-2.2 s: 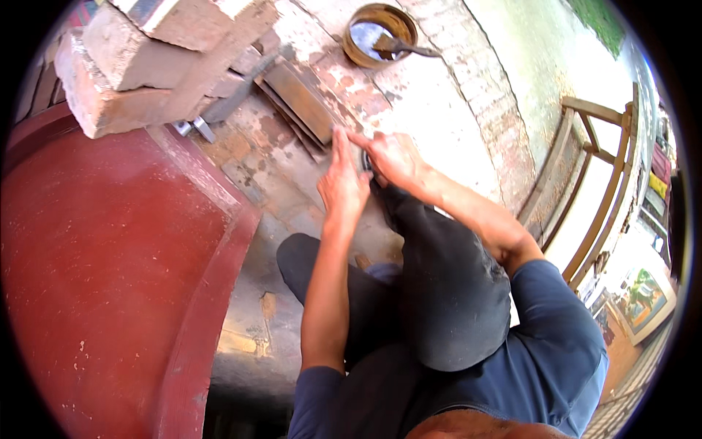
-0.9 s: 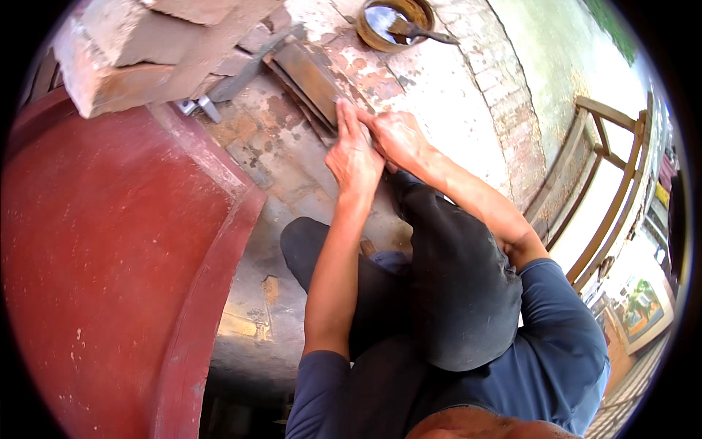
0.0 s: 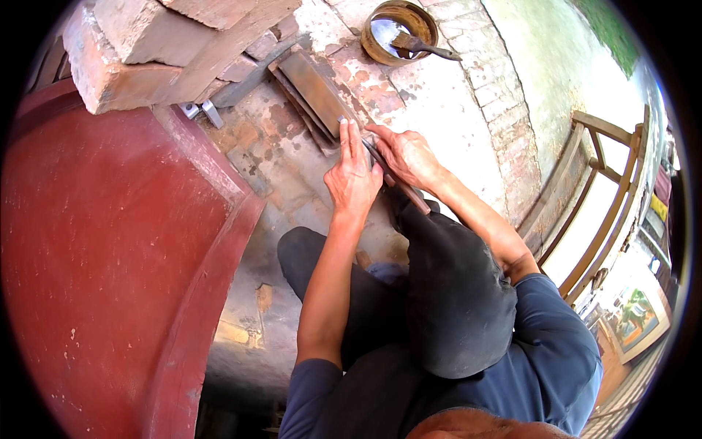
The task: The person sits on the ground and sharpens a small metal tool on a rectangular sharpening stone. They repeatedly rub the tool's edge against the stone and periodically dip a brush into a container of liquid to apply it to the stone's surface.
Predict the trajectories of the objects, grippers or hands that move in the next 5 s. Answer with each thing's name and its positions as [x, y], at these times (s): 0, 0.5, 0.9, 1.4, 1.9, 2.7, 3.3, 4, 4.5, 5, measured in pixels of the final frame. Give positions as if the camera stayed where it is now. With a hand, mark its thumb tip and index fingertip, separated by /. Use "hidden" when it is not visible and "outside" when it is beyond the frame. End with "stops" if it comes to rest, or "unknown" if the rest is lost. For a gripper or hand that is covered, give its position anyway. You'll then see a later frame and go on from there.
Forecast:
small chisel with wooden handle: [388, 172] [387, 173] [386, 171] [386, 171] [387, 171] [392, 163] hidden hidden [394, 155] [399, 158]
dark-handled paintbrush: [423, 47] [427, 48] [430, 42] [358, 73] [432, 42] stops
left hand: [376, 162]/[355, 122] [371, 167]/[364, 130] [373, 166]/[363, 131] [375, 167]/[362, 131] [373, 166]/[364, 130] [378, 169]/[356, 131] [377, 167]/[344, 122] [386, 171]/[348, 125] [377, 174]/[352, 135] [381, 176]/[348, 130]
right hand: [378, 142]/[369, 130] [445, 44]/[446, 48] [449, 49]/[444, 48] [393, 69]/[386, 78] [455, 51]/[448, 53] [390, 164]/[372, 139] [386, 155]/[362, 125] [390, 162]/[367, 128] [397, 169]/[372, 138] [392, 165]/[366, 135]

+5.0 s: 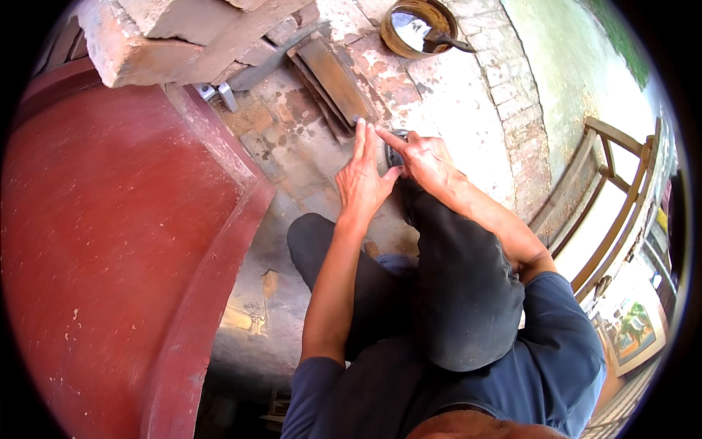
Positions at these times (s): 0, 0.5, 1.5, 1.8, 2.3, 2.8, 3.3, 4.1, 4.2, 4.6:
small chisel with wooden handle: [412, 149] [404, 132] [403, 138] [408, 142] [403, 136] [420, 139] [411, 128] [421, 143] [417, 141] [413, 127]
left hand: [394, 167]/[363, 119] [392, 151]/[357, 105] [395, 160]/[365, 113] [390, 156]/[360, 112] [384, 150]/[355, 109] [403, 156]/[371, 110] [395, 146]/[364, 105] [400, 161]/[372, 113] [400, 157]/[370, 108] [396, 146]/[364, 102]
right hand: [405, 156]/[381, 125] [398, 142]/[375, 110] [404, 150]/[382, 116] [398, 150]/[377, 116] [394, 142]/[372, 112] [406, 150]/[387, 115] [400, 143]/[382, 111] [410, 154]/[388, 116] [405, 151]/[386, 112] [402, 140]/[382, 105]

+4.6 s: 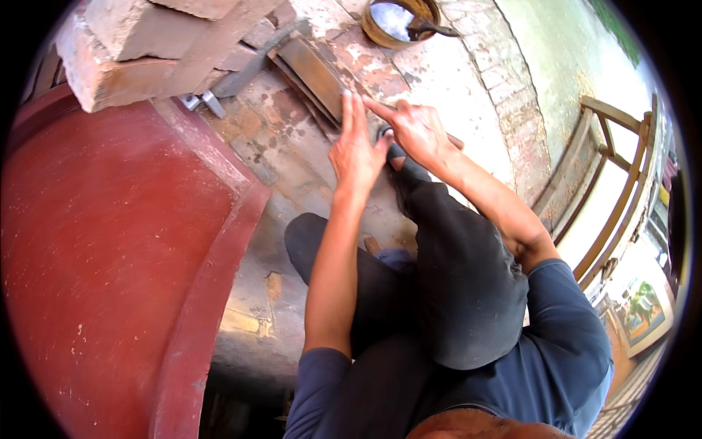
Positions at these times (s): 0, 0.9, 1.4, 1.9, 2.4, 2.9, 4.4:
small chisel with wooden handle: [405, 119] [418, 135] [400, 117] [418, 135] [405, 122] [410, 133] [412, 132]
left hand: [389, 138]/[353, 96] [398, 152]/[364, 107] [385, 136]/[353, 94] [395, 155]/[364, 107] [386, 141]/[353, 96] [394, 152]/[362, 107] [391, 148]/[359, 102]
right hand: [395, 132]/[372, 98] [405, 141]/[383, 110] [392, 129]/[370, 99] [405, 142]/[381, 109] [396, 135]/[373, 103] [401, 145]/[380, 112] [395, 135]/[375, 105]

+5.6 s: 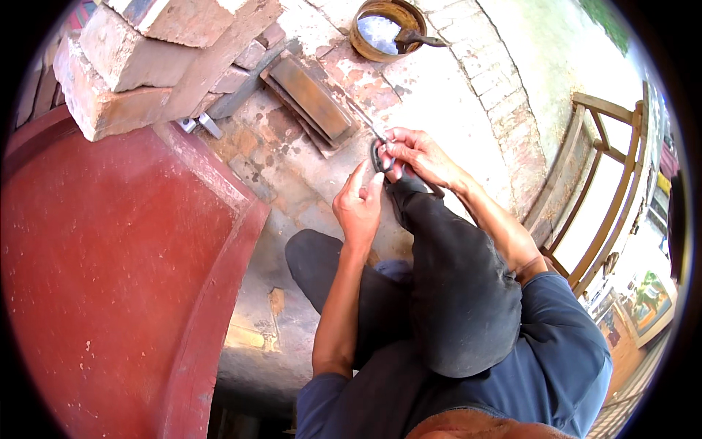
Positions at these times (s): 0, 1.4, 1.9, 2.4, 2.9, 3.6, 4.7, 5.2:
small chisel with wooden handle: [393, 147] [384, 172] [384, 171] [385, 158] [388, 143] [389, 133] [384, 130] [377, 137]
dark-handled paintbrush: [420, 38] [375, 85] [372, 81] [419, 41] stops
left hand: [378, 175]/[366, 159] [356, 149]/[368, 151] [356, 147]/[368, 149] [360, 133]/[371, 134] [363, 138]/[367, 144] [373, 150]/[344, 110] [381, 151]/[339, 109] [379, 163]/[341, 124]
right hand: [390, 146]/[381, 147] [412, 78]/[404, 83] [413, 82]/[404, 81] [438, 58]/[456, 54] [390, 148]/[373, 126] [383, 144]/[356, 113] [378, 139]/[353, 115] [377, 141]/[353, 117]

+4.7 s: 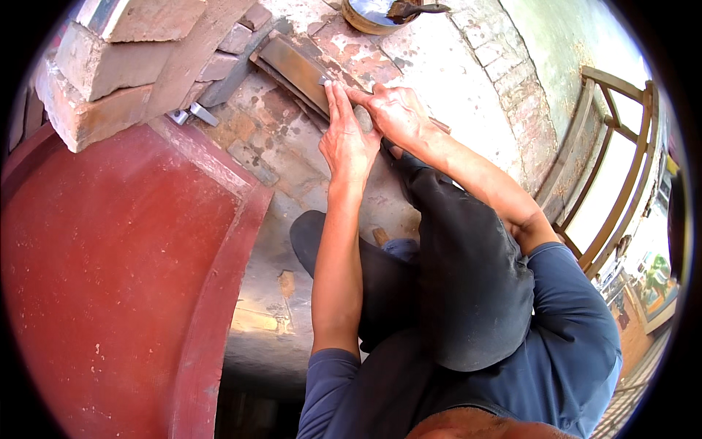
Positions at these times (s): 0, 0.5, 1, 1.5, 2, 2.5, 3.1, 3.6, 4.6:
small chisel with wooden handle: [386, 105] [379, 112] [375, 97] [385, 101] [383, 96] [389, 102] [385, 106] [397, 123] [391, 96]
left hand: [384, 127]/[337, 85] [382, 140]/[340, 101] [365, 318]/[352, 312] [615, 362]/[624, 349] [633, 280]/[626, 274] [646, 303]/[635, 307] [640, 308]/[631, 308] [639, 300]/[632, 301] [637, 301]/[626, 311]
right hand: [381, 114]/[353, 91] [380, 117]/[353, 93] [361, 89]/[339, 81] [371, 94]/[340, 82] [371, 92]/[337, 80] [379, 98]/[344, 85] [373, 111]/[340, 86] [373, 126]/[349, 96] [371, 99]/[343, 81]

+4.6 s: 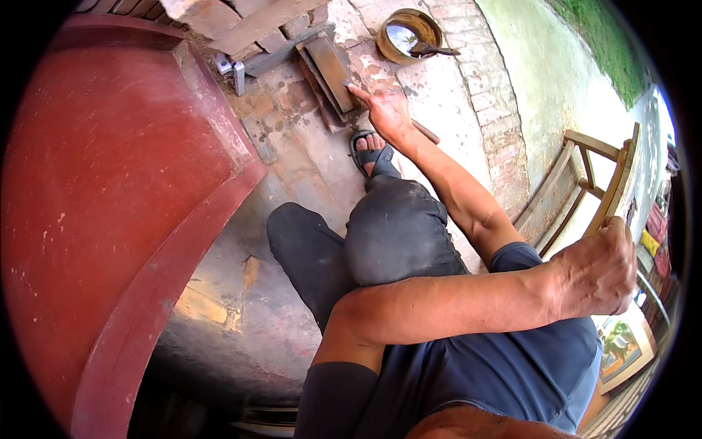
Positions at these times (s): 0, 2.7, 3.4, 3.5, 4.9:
small chisel with wooden handle: [393, 113] [391, 108] [398, 130] [401, 129] [389, 127]

